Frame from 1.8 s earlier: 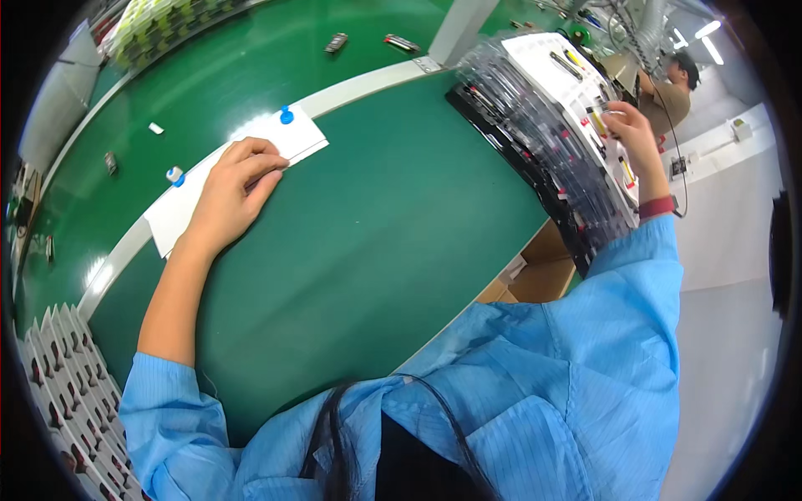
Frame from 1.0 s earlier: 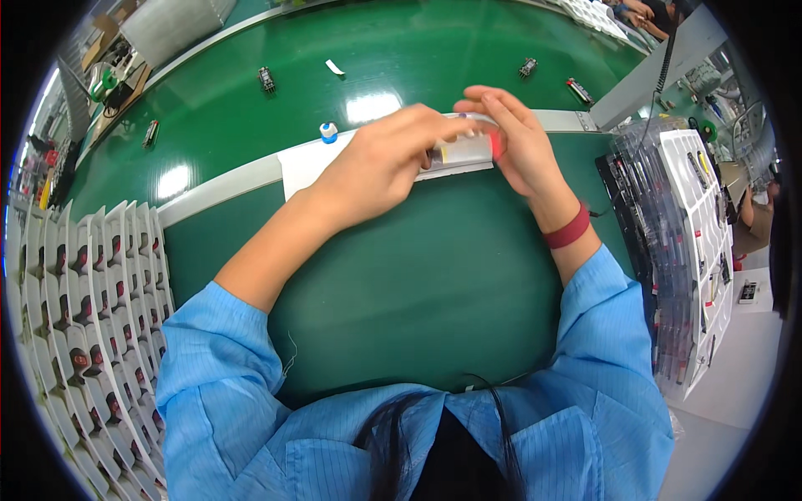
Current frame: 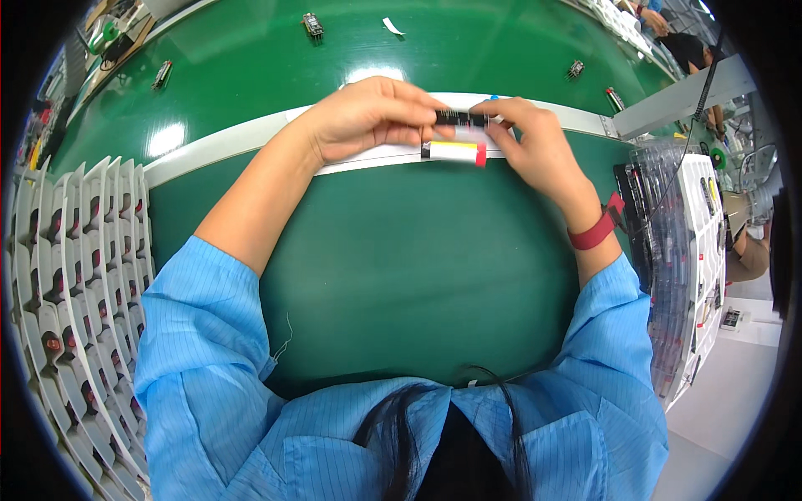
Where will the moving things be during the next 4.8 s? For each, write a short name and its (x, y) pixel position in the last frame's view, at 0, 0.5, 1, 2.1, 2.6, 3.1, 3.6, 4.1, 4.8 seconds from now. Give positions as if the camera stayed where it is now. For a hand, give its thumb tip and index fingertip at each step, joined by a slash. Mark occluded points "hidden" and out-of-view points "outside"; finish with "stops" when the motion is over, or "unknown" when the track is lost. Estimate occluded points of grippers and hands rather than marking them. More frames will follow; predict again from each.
black circuit board with wired battery: (457, 134) (463, 150) (463, 129) (461, 128) (462, 124) (462, 124) (462, 125) (469, 133) (477, 134)
white adhesive tape strip: hidden hidden (515, 108) (460, 117) (461, 113) (461, 113) (460, 114) (473, 121) (481, 115)
left hand: (431, 112)/(448, 112) (444, 134)/(458, 135) (442, 107)/(453, 114) (445, 104)/(455, 113) (443, 101)/(455, 108) (443, 99)/(456, 109) (443, 102)/(456, 107) (457, 114)/(463, 116) (481, 128)/(490, 124)
right hand: (496, 126)/(486, 114) (492, 113)/(478, 102) (550, 101)/(552, 92) (487, 112)/(501, 110) (487, 108)/(502, 109) (490, 108)/(502, 106) (485, 109)/(501, 109) (495, 115)/(496, 104) (501, 104)/(511, 88)

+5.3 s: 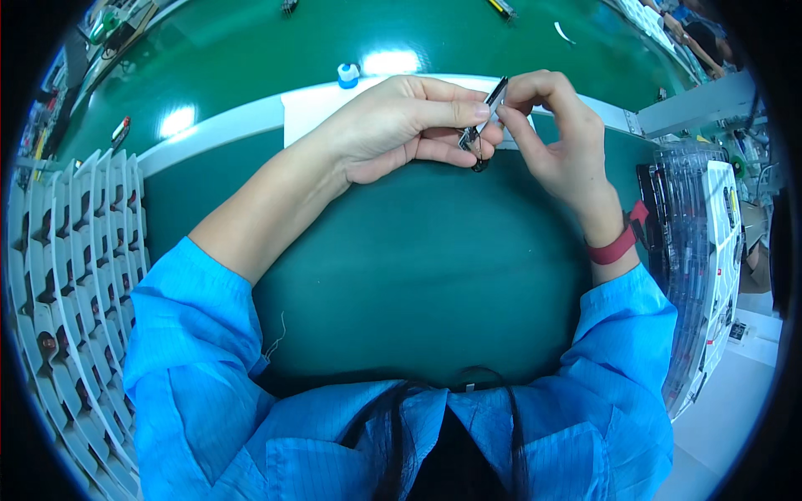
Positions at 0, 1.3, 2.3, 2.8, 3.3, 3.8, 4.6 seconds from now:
black circuit board with wired battery: (485, 119) (472, 77) (488, 103) (491, 109) (485, 116) (488, 125) (496, 102)
white adhesive tape strip: (493, 105) hidden hidden hidden hidden hidden (501, 152)
left hand: (487, 108)/(499, 118) (452, 62)/(484, 65) (478, 114)/(489, 99) (485, 120)/(494, 105) (502, 153)/(503, 129) (503, 159)/(520, 153) (487, 124)/(496, 115)
right hand: (506, 108)/(516, 96) (515, 73)/(494, 59) (507, 82)/(522, 64) (503, 87)/(525, 74) (491, 97)/(512, 78) (517, 96)/(478, 68) (495, 95)/(515, 66)

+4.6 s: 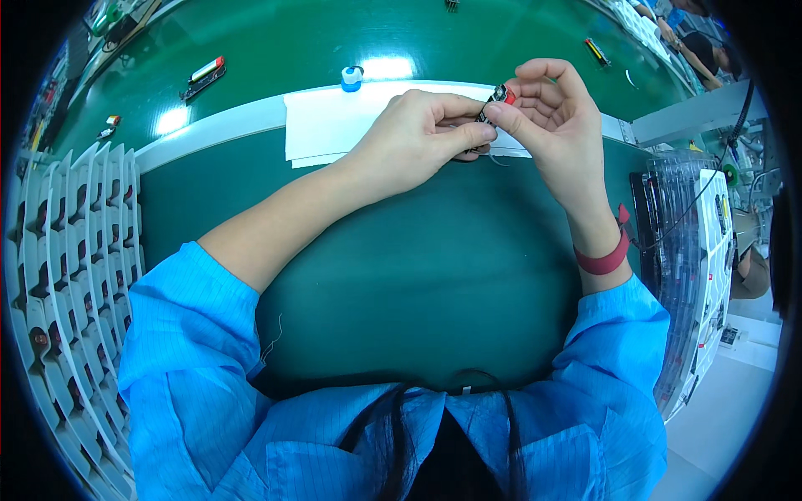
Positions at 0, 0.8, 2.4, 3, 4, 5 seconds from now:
black circuit board with wired battery: (494, 110) (498, 119) (489, 122) (486, 102) (576, 61) (576, 61)
black circuit board with wired battery: (203, 78) (203, 78) (203, 78) (203, 78) (203, 78) (509, 53)
white adhesive tape strip: (499, 159) (514, 161) hidden (495, 158) (556, 59) (604, 93)
left hand: (485, 131)/(493, 123) (485, 137)/(502, 131) (482, 102)/(513, 128) (488, 120)/(495, 130) (468, 134)/(480, 133) (442, 47)/(467, 33)
right hand: (494, 104)/(515, 76) (498, 114)/(529, 87) (525, 87)/(503, 84) (510, 86)/(496, 85) (590, 67)/(587, 58) (566, 90)/(563, 78)

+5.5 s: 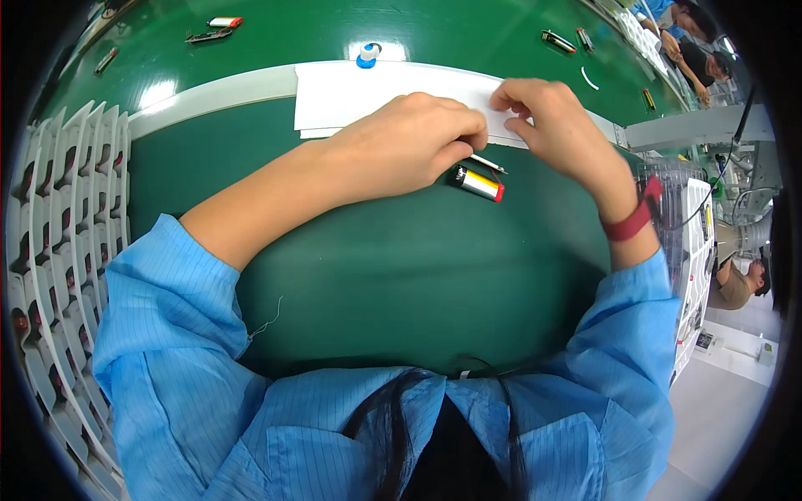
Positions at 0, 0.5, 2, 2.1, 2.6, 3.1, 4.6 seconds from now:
black circuit board with wired battery: (480, 177) (490, 171) (508, 109) (507, 109) (508, 109) (513, 123) (524, 128)
white adhesive tape strip: hidden hidden (508, 97) (507, 97) (508, 99) (513, 111) (530, 112)
left hand: (468, 160)/(474, 147) (472, 154)/(481, 140) (489, 79)/(496, 90) (488, 80)/(496, 90) (494, 87)/(495, 93) (503, 98)/(507, 110) (525, 121)/(528, 123)
right hand: (516, 114)/(504, 99) (523, 117)/(522, 106) (540, 102)/(546, 95) (540, 99)/(546, 94) (534, 101)/(548, 97) (539, 104)/(544, 90) (538, 115)/(550, 102)

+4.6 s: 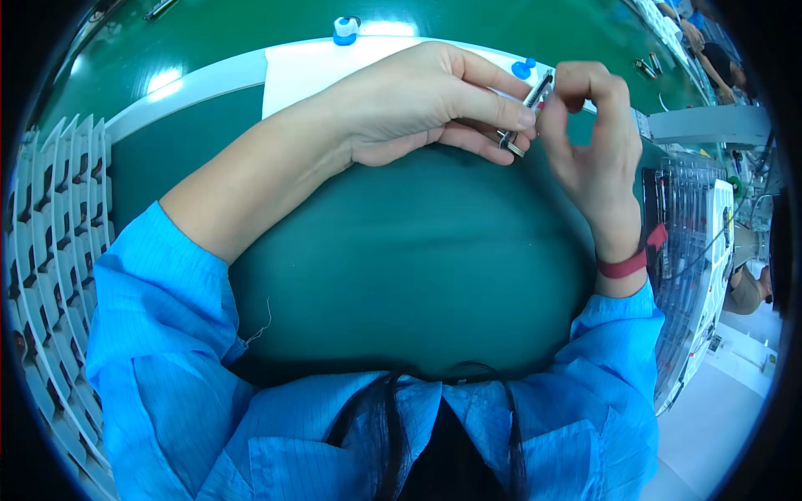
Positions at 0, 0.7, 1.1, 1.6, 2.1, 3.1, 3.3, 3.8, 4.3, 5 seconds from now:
black circuit board with wired battery: (526, 115) (521, 67) (525, 77) (519, 75) (521, 80) (603, 22) stops
black circuit board with wired battery: (252, 1) (252, 1) (252, 1) (252, 1) (252, 1) outside (528, 40) (537, 44) (483, 135) (478, 130)
white adhesive tape strip: (538, 94) hidden hidden hidden (649, 169) hidden hidden (609, 59) (658, 103) (658, 103)
left hand: (531, 105)/(535, 107) (492, 39)/(516, 48) (512, 89)/(514, 69) (515, 89)/(515, 66) (527, 118)/(529, 92) outside (473, 24)/(496, 17) (512, 23)/(510, 18) (466, 96)/(480, 92) (476, 102)/(477, 110)
right hand: (547, 98)/(562, 82) (572, 70)/(548, 23) (542, 65)/(557, 48) (543, 63)/(567, 51) (531, 61)/(562, 49) (623, 128)/(628, 118) (615, 153)/(614, 145) (629, 43)/(632, 36) (531, 111)/(519, 96) (589, 124)/(600, 114)

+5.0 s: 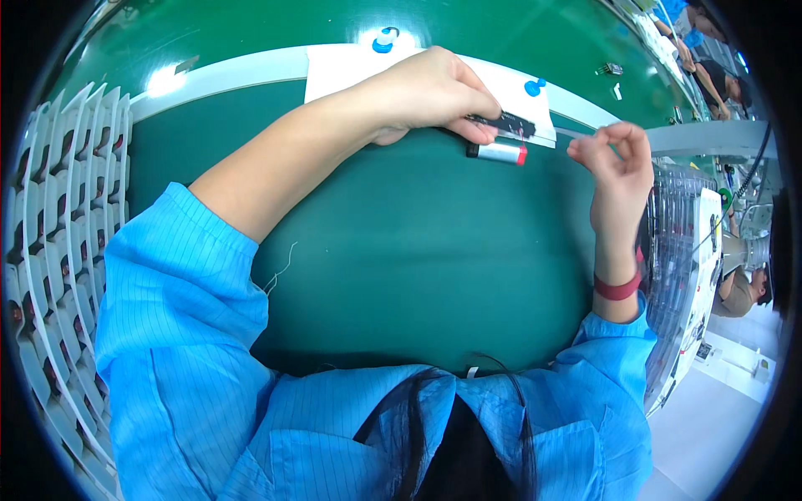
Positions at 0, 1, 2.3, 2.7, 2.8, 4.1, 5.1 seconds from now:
black circuit board with wired battery: (501, 137) (502, 119) (512, 134) (526, 137) (531, 135) (528, 148) (527, 95)
white adhesive tape strip: (573, 134) (504, 102) (516, 120) (522, 117) (525, 116) (534, 125) hidden
left hand: (497, 113)/(495, 121) (489, 84)/(490, 98) (512, 127)/(500, 134) (521, 126)/(529, 138) (522, 129)/(527, 134) (535, 133)/(535, 151) (503, 86)/(517, 83)
right hand: (590, 138)/(600, 129) (534, 103)/(541, 103) (534, 117)/(535, 105) (542, 107)/(558, 90) (539, 111)/(557, 96) (545, 128)/(554, 116) (557, 101)/(542, 64)

